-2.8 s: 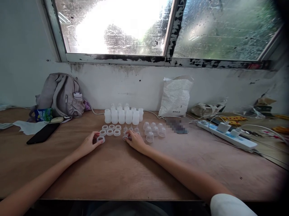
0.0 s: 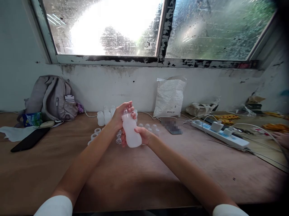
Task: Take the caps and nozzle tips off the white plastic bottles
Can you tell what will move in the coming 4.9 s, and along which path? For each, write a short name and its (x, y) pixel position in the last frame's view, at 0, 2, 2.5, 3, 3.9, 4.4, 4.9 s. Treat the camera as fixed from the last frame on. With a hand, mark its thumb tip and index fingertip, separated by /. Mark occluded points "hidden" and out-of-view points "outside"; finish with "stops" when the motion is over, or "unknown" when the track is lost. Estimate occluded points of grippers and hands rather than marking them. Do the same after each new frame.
white plastic bottle: (132, 133) (122, 138) (124, 140) (123, 141) (123, 141) (123, 141) (142, 143)
clear dome cap: (126, 113) (118, 102) (124, 116) (127, 115) (153, 140) stops
translucent screw ring: (127, 118) (121, 130) (124, 131) (123, 132) (123, 132) (123, 132) (139, 129)
clear nozzle tip: hidden (121, 126) (124, 127) (123, 128) (123, 128) (123, 128) (138, 122)
left hand: (132, 102)/(129, 109) (122, 104)/(122, 100) (125, 119)/(127, 113) (126, 121)/(129, 111) (125, 127)/(124, 125) (133, 127)/(133, 129) (145, 127)/(148, 119)
right hand: (133, 128)/(124, 134) (119, 143)/(121, 131) (125, 140)/(122, 124) (131, 119)/(129, 112) (154, 142)/(154, 135) (145, 140)/(142, 130) (139, 140)/(136, 139)

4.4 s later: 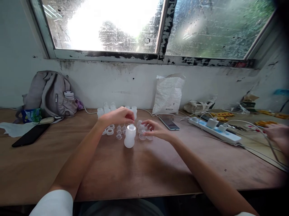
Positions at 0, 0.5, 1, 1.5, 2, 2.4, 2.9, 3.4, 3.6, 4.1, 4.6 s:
white plastic bottle: (130, 137) (142, 137) (144, 137) (143, 129) (140, 125) (139, 126) (142, 127) (137, 136) (133, 141) (132, 135) (121, 101)
translucent screw ring: (131, 128) (139, 124) (140, 125) (136, 120) (131, 115) (132, 116) (134, 119) (121, 108) (121, 106) (113, 141) (115, 138)
clear nozzle tip: (131, 125) (138, 118) (139, 120) (135, 119) (128, 110) (127, 111) (129, 114) (119, 104) (121, 103) (112, 139) (115, 135)
left hand: (133, 123)/(134, 124) (145, 122)/(148, 115) (147, 124)/(146, 124) (145, 120)/(143, 119) (139, 108)/(137, 110) (137, 109)/(137, 113) (140, 111)/(138, 114) (130, 103)/(129, 106) (131, 105)/(128, 108) (122, 143)/(119, 144) (117, 141)/(118, 139)
right hand: (145, 135)/(142, 126) (139, 135)/(136, 134) (141, 135)/(138, 136) (139, 132)/(141, 125) (146, 122)/(136, 129) (146, 122)/(135, 128) (139, 134)/(141, 125) (135, 142)/(135, 134) (133, 146)/(133, 138) (135, 129)/(136, 129) (125, 97)/(125, 98)

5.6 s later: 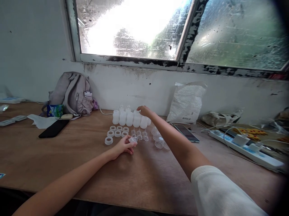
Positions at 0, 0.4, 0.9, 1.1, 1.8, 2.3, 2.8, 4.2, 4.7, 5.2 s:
white plastic bottle: (136, 114) (136, 114) (144, 113) stops
white plastic bottle: (128, 112) (128, 112) (128, 112) (128, 112) (128, 112) (128, 112) (128, 112) (128, 112) (129, 112) (152, 122)
clear dome cap: (128, 106) (128, 106) (128, 106) (128, 106) (128, 106) (128, 106) (128, 106) (128, 106) (133, 106) (142, 106)
translucent screw ring: (133, 142) (133, 141) (137, 146) (138, 146) (138, 148) (134, 146) (125, 144) (120, 141) stops
clear nozzle tip: (133, 139) (134, 138) (140, 146) (141, 146) (141, 148) (143, 142) stops
left hand: (136, 143)/(135, 140) (136, 142)/(134, 140) (139, 149)/(138, 142) (139, 151)/(138, 145) (139, 156)/(137, 147) (133, 151)/(134, 142) (126, 148)/(125, 141) (130, 107)/(128, 105) (133, 105)/(129, 105) (147, 104)/(144, 106)
right hand: (142, 112)/(137, 111) (140, 111)/(136, 110) (139, 146)/(139, 144) (140, 146)/(140, 145) (141, 151)/(139, 146) (143, 145)/(142, 140) (143, 143)/(145, 141) (144, 142)/(145, 140) (145, 142)/(145, 139) (149, 140)/(144, 140)

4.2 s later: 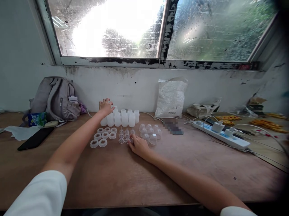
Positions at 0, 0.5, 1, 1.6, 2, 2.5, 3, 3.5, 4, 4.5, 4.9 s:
white plastic bottle: (116, 112) (116, 112) (132, 120) (137, 158) (136, 159) (137, 141) (138, 141) (136, 141) (135, 140) (136, 137) (136, 138)
clear dome cap: (116, 107) (118, 106) (123, 106) (124, 141) (125, 136) (125, 136) (121, 137) (119, 139) (119, 137) (115, 132) (115, 132)
screw ring with nozzle tip: hidden hidden (125, 109) (126, 144) (128, 143) (129, 139) (126, 139) (124, 140) (123, 138) (126, 134) (126, 134)
left hand: (115, 108)/(113, 106) (119, 105)/(115, 105) (124, 104)/(123, 105) (127, 134)/(129, 133) (133, 133)/(129, 133) (132, 133)/(129, 132) (124, 132)/(125, 133) (121, 130)/(123, 136) (121, 130)/(121, 134) (118, 127)/(117, 131) (115, 126)/(117, 128)
right hand: (129, 141)/(131, 139) (130, 140)/(131, 138) (133, 138)/(129, 139) (133, 151)/(129, 158) (132, 160)/(129, 158) (136, 146)/(138, 140) (142, 132)/(137, 140) (137, 145)/(135, 137) (136, 146)/(135, 135) (140, 143)/(137, 132) (139, 143)/(137, 133)

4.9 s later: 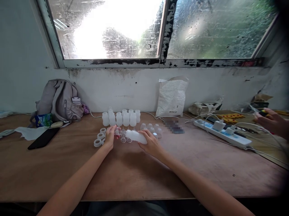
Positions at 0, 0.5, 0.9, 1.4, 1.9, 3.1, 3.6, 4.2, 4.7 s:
white plastic bottle: (137, 137) (136, 138) (136, 135) (133, 146) (131, 148) (132, 148) (132, 148) (134, 151) (135, 157)
clear dome cap: (117, 131) (115, 130) (117, 130) (122, 131) (130, 133) (162, 138) stops
screw ring with nozzle tip: (128, 134) (128, 135) (133, 128) (133, 137) (132, 139) (132, 138) (133, 138) (135, 140) (139, 141)
left hand: (117, 125)/(119, 128) (114, 124)/(116, 126) (115, 126)/(116, 127) (123, 129)/(121, 127) (129, 136)/(126, 127) (131, 138)/(134, 134) (137, 145)/(136, 135) (142, 155)/(143, 146) (141, 161)/(141, 158)
right hand: (140, 142)/(138, 133) (140, 143)/(138, 134) (137, 143)/(138, 134) (131, 153)/(134, 143) (137, 140)/(136, 133) (164, 139)/(164, 136) (161, 135)/(161, 132) (129, 139)/(136, 137) (133, 139)/(137, 142)

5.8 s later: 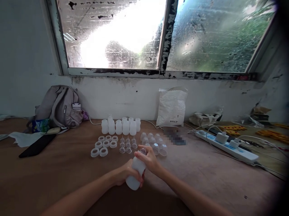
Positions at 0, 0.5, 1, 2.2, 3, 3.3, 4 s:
white plastic bottle: (136, 174) (135, 174) (130, 171) (119, 162) stops
screw ring with nozzle tip: (142, 154) (142, 154) (140, 153) hidden (131, 156) stops
left hand: (139, 179)/(143, 174) (137, 179)/(143, 176) (131, 172)/(139, 174) (123, 165)/(125, 168) stops

